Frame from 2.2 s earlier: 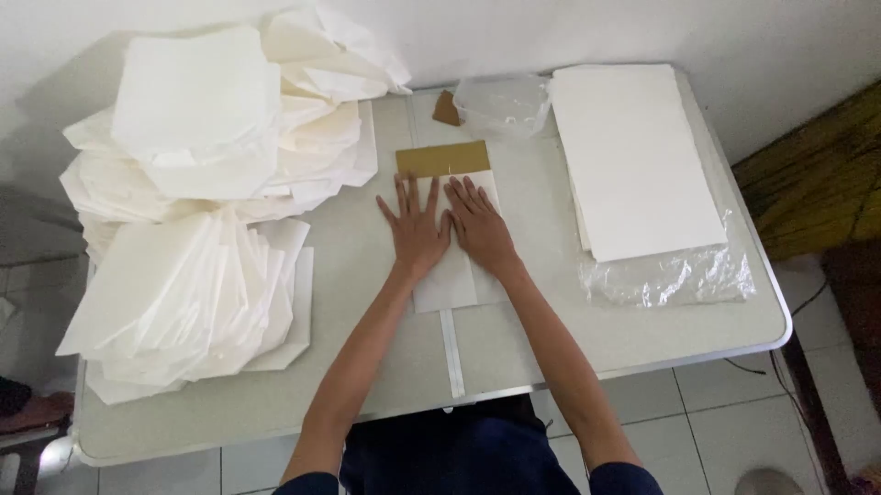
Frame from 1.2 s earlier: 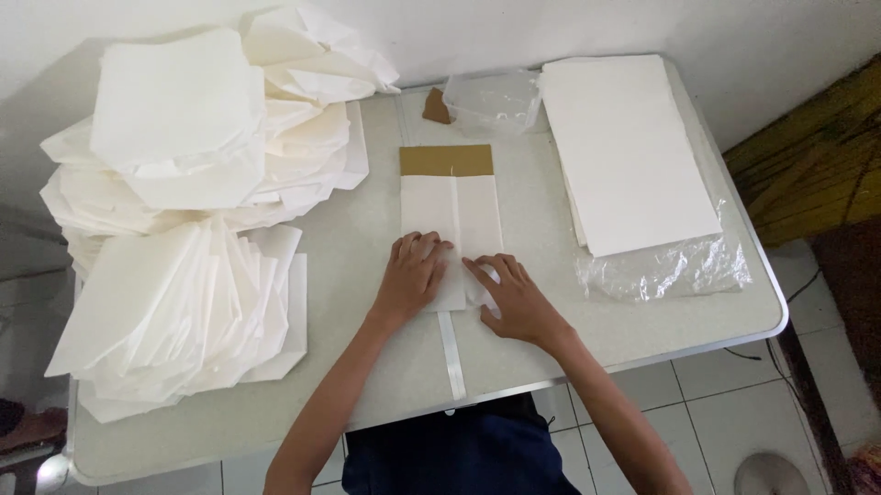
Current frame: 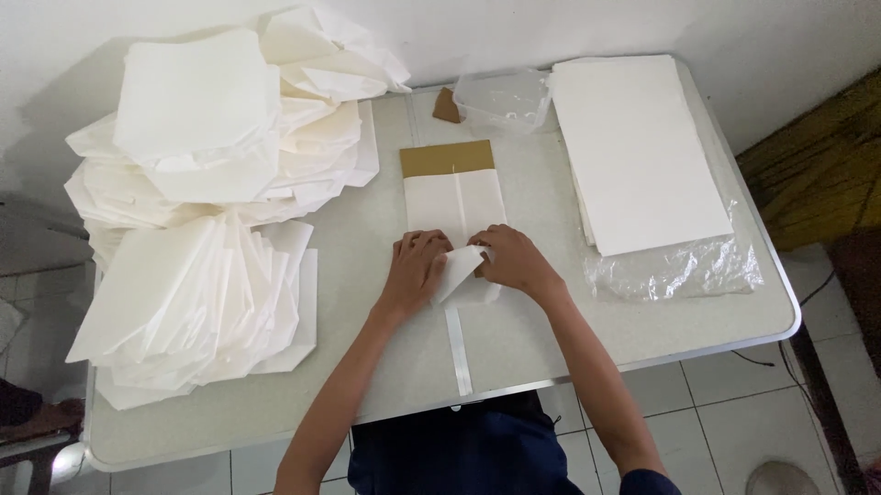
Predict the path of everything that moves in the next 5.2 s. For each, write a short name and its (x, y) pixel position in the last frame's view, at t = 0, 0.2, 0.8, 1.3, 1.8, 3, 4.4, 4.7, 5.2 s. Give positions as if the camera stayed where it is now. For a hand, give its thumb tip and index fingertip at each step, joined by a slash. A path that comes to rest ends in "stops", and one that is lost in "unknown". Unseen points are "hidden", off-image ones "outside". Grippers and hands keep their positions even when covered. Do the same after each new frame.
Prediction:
left hand: (444, 252)/(451, 252) (447, 257)/(449, 249) (450, 247)/(443, 254) (451, 245)/(444, 244) (452, 238)/(440, 212) (460, 242)/(470, 204) (458, 263)/(451, 221) (476, 304)/(457, 260) (492, 317)/(480, 300)
right hand: (479, 263)/(469, 248) (478, 253)/(470, 242) (466, 255)/(465, 211) (486, 240)/(487, 231) (483, 237)/(485, 229) (485, 238)/(479, 234) (456, 239)/(453, 217) (457, 238)/(452, 214) (459, 225)/(448, 209)

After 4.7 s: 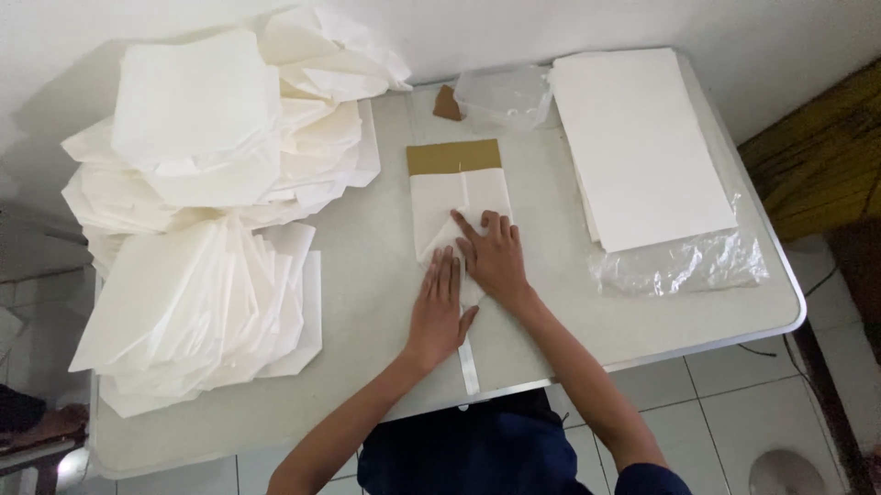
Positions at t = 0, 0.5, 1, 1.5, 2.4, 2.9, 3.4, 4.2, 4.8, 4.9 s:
left hand: (481, 304)/(460, 261) (496, 318)/(484, 301) (498, 320)/(482, 326) (467, 216)/(469, 206) (471, 211)/(461, 209) (465, 218)/(467, 221) (473, 218)/(465, 210) (471, 244)/(468, 244) (451, 256)/(463, 222) (451, 255)/(459, 224)
right hand: (460, 238)/(455, 215) (463, 226)/(451, 209) (464, 223)/(456, 197) (468, 233)/(473, 228) (436, 268)/(447, 238) (436, 263)/(450, 240) (430, 272)/(446, 234) (464, 280)/(460, 263) (477, 255)/(472, 242) (476, 252)/(474, 248)

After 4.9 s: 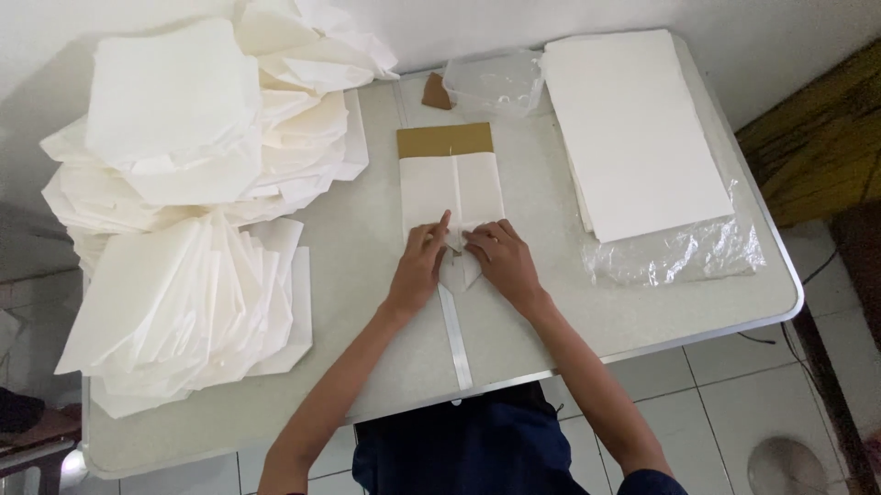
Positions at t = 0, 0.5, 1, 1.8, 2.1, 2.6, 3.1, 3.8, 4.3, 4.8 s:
yellow-brown cardboard template: (445, 140) (445, 140) (445, 140) (445, 140) (445, 140) (445, 140) (445, 140) (445, 140) (445, 140) (418, 156)
left hand: (442, 246)/(450, 214) (459, 266)/(455, 232) (466, 278)/(457, 234) (472, 286)/(460, 278) (467, 272)/(462, 266) (454, 267)/(440, 266) (455, 272)/(445, 256) (450, 252)/(446, 236) (449, 259)/(451, 255) (453, 263)/(461, 247)
right hand: (468, 243)/(466, 238) (463, 245)/(467, 244) (467, 264)/(462, 248) (471, 286)/(474, 253) (471, 283)/(473, 265) (474, 262)/(477, 262) (469, 255)/(476, 254) (470, 246)/(471, 225) (474, 251)/(467, 250) (477, 254)/(469, 257)

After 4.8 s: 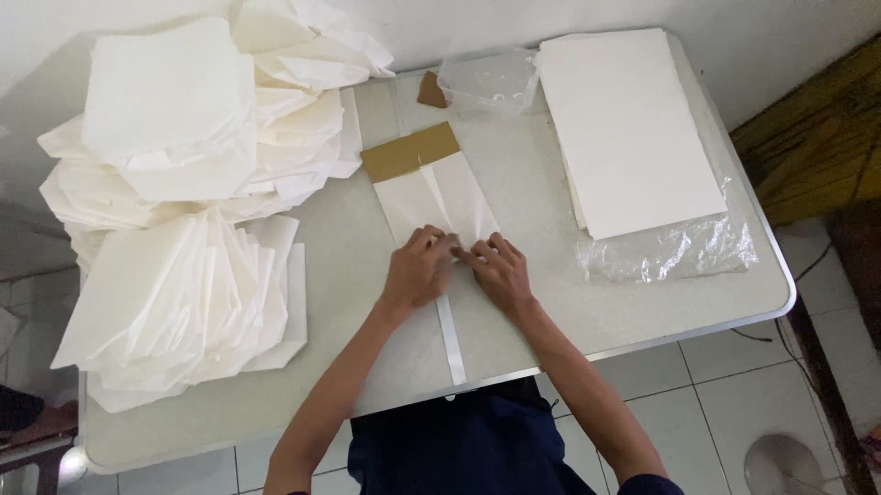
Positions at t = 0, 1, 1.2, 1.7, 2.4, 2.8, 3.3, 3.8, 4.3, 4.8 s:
white paper sheet folded into a bag: (438, 213) (437, 208) (440, 207) (439, 211) (435, 197) (447, 195) (435, 190) (446, 198) (483, 184) (535, 138)
yellow-brown cardboard template: (410, 153) (422, 141) (422, 141) (422, 141) (407, 122) (360, 173) (348, 199) (365, 207) (349, 199) (403, 216)
left hand: (446, 259)/(454, 243) (445, 214)/(422, 183) (443, 209)/(411, 177) (443, 211)/(389, 191) (408, 205)/(367, 182) (384, 204)/(367, 185) (370, 220)/(360, 216) (357, 231)/(359, 226) (269, 227)/(276, 227) (360, 215)/(319, 200)
right hand: (470, 251)/(463, 254) (439, 282)/(433, 238) (451, 267)/(437, 236) (473, 239)/(499, 213) (488, 229)/(498, 202) (508, 168)/(506, 159) (488, 176)/(476, 178) (499, 186)/(483, 195) (533, 171)/(524, 173) (590, 159)/(573, 152)

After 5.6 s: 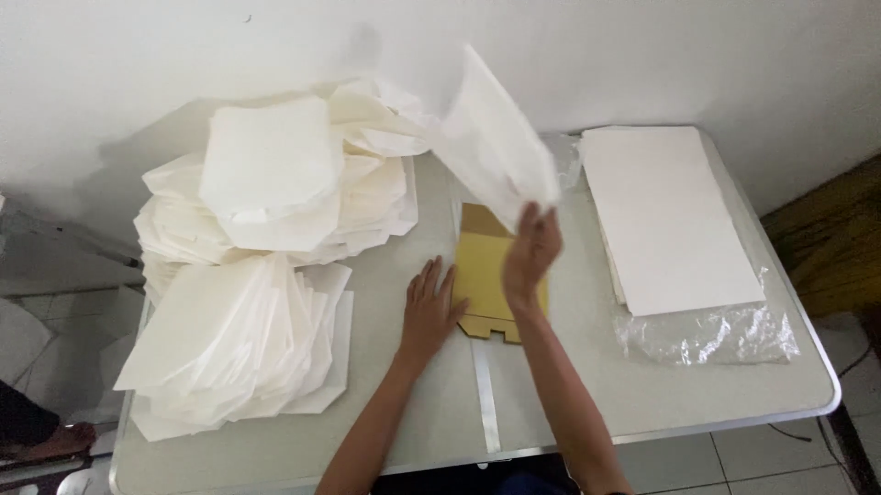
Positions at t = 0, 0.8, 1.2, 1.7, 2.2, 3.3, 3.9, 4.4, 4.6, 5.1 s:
white paper sheet folded into a bag: (496, 142) (282, 152) stops
yellow-brown cardboard template: (493, 272) (498, 277) (510, 272) (496, 270) (502, 277) (470, 274) (505, 270) (490, 274) stops
thin white paper sheet: (668, 216) (668, 216) (668, 216) (669, 219) (684, 206) (481, 295) (488, 301) stops
left hand: (467, 300)/(455, 267) (461, 297)/(440, 268) (486, 274)/(482, 250) (583, 254)/(582, 242) (536, 250)/(483, 211) (458, 217)/(425, 215) (440, 277)/(445, 261) (437, 277)/(437, 255) (450, 277)/(442, 253) (454, 278)/(441, 251)
right hand: (531, 206)/(517, 229) (436, 203)/(438, 182) (590, 239)/(617, 216) (619, 233)/(624, 239) (658, 216)/(669, 207) (542, 274)/(520, 263) (549, 257)/(550, 244) (527, 266)/(531, 250) stops

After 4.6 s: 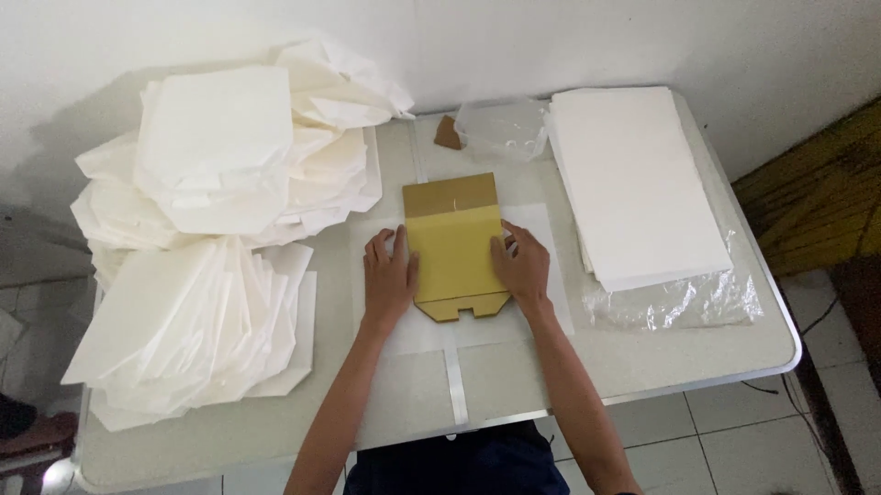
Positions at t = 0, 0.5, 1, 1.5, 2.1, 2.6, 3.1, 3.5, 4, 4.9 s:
left hand: (412, 253)/(404, 228) (418, 254)/(405, 226) (422, 253)/(405, 226) (424, 251)/(405, 226) (421, 250)/(404, 226) (449, 250)/(423, 219) (486, 266)/(468, 226) stops
right hand: (494, 240)/(501, 223) (496, 242)/(500, 226) (497, 241)/(498, 226) (497, 237)/(498, 224) (496, 238)/(497, 224) (497, 237)/(499, 223) (498, 236)/(498, 222) (497, 235)/(498, 223) (496, 235)/(496, 223) (520, 236)/(527, 217)

